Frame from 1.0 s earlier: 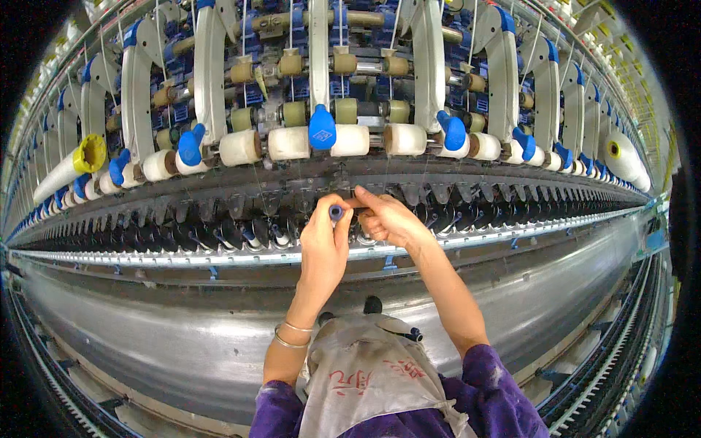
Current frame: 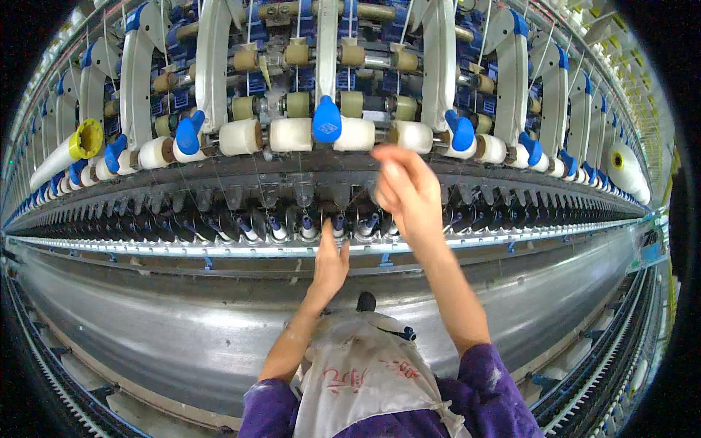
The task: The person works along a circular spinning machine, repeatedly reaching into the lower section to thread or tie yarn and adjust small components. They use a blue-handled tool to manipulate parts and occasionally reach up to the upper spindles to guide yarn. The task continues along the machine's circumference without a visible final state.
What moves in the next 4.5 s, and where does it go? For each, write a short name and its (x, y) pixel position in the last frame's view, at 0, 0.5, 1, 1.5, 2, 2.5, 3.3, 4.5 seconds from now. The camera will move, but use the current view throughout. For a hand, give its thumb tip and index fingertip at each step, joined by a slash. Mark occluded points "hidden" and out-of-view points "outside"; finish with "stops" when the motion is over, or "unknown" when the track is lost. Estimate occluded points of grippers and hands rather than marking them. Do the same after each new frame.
left hand: (342, 244)/(328, 223) (294, 307)/(290, 297) (290, 316)/(288, 307) (320, 308)/(318, 302) (470, 336)/(470, 337) (468, 306)/(458, 304) (556, 284)/(553, 280) (595, 271)/(594, 271)
right hand: (385, 179)/(374, 176) (406, 130)/(407, 131) (344, 224)/(347, 225) (352, 126)/(360, 123) (478, 333)/(474, 331) (540, 343)/(537, 342) (547, 346)/(544, 348) (585, 325)/(584, 326)

